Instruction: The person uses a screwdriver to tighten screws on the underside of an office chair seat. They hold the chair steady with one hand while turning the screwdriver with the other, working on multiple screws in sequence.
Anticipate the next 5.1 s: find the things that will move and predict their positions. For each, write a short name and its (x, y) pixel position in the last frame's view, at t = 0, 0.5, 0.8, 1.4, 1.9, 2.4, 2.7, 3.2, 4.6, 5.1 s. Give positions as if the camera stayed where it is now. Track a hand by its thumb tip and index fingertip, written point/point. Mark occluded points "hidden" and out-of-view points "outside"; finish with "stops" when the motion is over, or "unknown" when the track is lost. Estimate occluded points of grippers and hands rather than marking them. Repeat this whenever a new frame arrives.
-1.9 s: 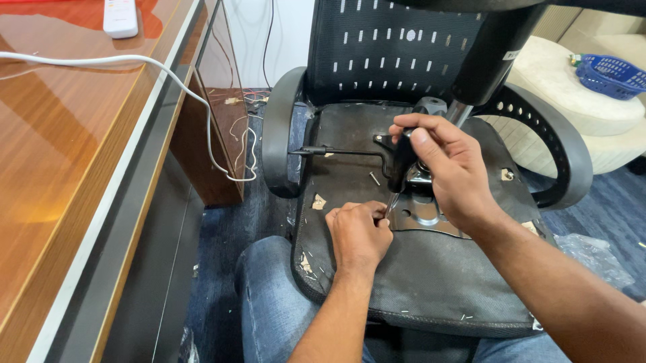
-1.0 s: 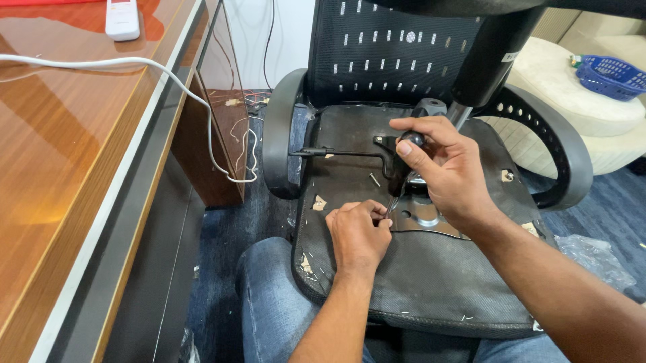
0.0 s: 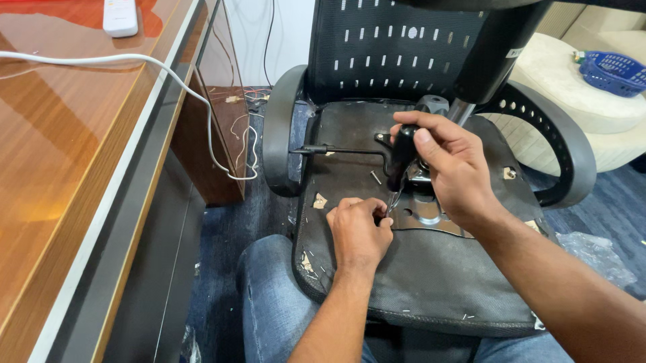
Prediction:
black-handled screwdriver: (398, 168) (399, 171) (399, 170) (361, 186) (394, 172) (406, 171) (406, 171) (404, 169) stops
right hand: (419, 132)/(398, 119) (412, 137)/(396, 123) (413, 137)/(396, 123) (382, 173)/(383, 134) (384, 165)/(392, 126) (419, 140)/(410, 118) (407, 145)/(408, 120) (425, 134)/(413, 117) (403, 148)/(399, 122) (418, 136)/(401, 122)

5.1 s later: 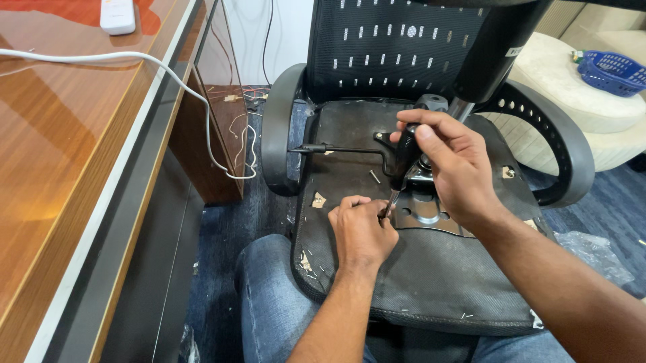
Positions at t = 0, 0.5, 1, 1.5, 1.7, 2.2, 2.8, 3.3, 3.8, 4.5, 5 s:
black-handled screwdriver: (401, 167) (401, 170) (402, 170) (402, 170) (403, 170) (406, 171) (405, 170) (367, 193) (387, 172) (401, 170) (402, 169)
right hand: (419, 134)/(401, 120) (418, 136)/(398, 122) (427, 129)/(403, 119) (407, 142)/(401, 122) (413, 140)/(403, 121) (410, 143)/(403, 122) (421, 139)/(404, 122) (393, 168)/(392, 135) (390, 168)/(392, 130) (412, 147)/(402, 123) (410, 147)/(401, 120)

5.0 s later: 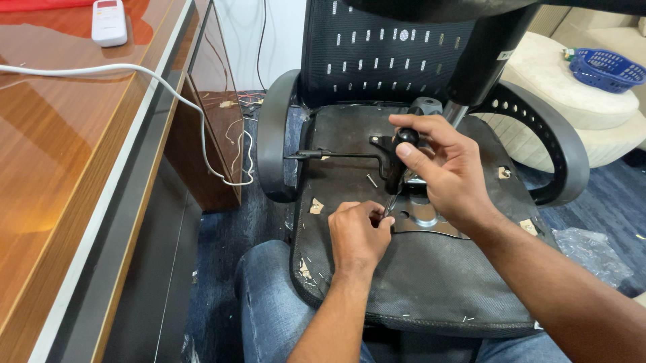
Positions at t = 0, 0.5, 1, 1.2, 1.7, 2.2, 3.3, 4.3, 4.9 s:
right hand: (403, 150)/(393, 124) (397, 149)/(392, 123) (415, 138)/(394, 122) (400, 147)/(392, 124) (398, 151)/(393, 124) (408, 146)/(405, 120) (404, 155)/(400, 128) (418, 144)/(402, 125) (409, 152)/(402, 130)

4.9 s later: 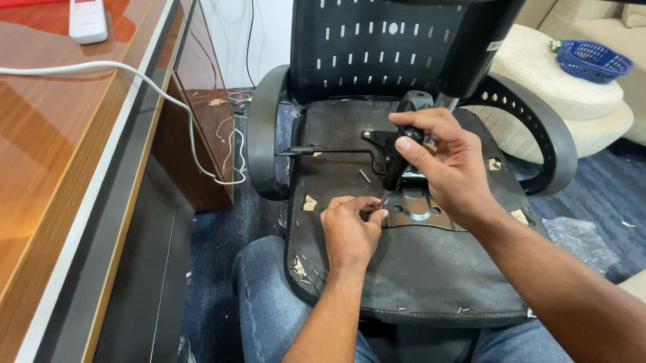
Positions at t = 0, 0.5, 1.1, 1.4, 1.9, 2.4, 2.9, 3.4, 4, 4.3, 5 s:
right hand: (401, 146)/(394, 124) (410, 138)/(397, 117) (415, 138)/(396, 118) (403, 145)/(394, 121) (415, 138)/(399, 114) (401, 147)/(391, 122) (406, 143)/(393, 127) (420, 135)/(394, 122) (408, 144)/(392, 122) (412, 137)/(392, 121) (415, 138)/(400, 115)

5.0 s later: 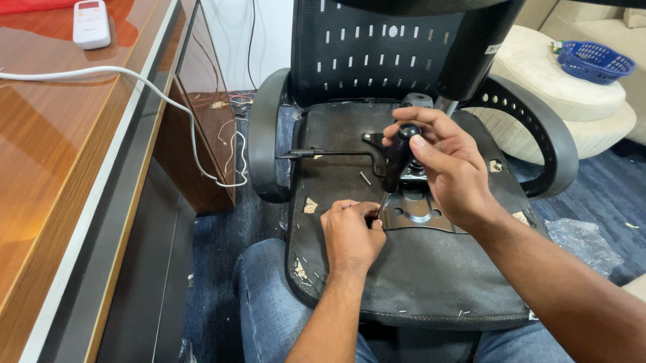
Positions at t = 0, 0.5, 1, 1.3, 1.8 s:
right hand: (414, 139)/(399, 117) (397, 150)/(389, 128) (416, 136)/(390, 127) (403, 142)/(389, 128) (414, 140)/(398, 118)

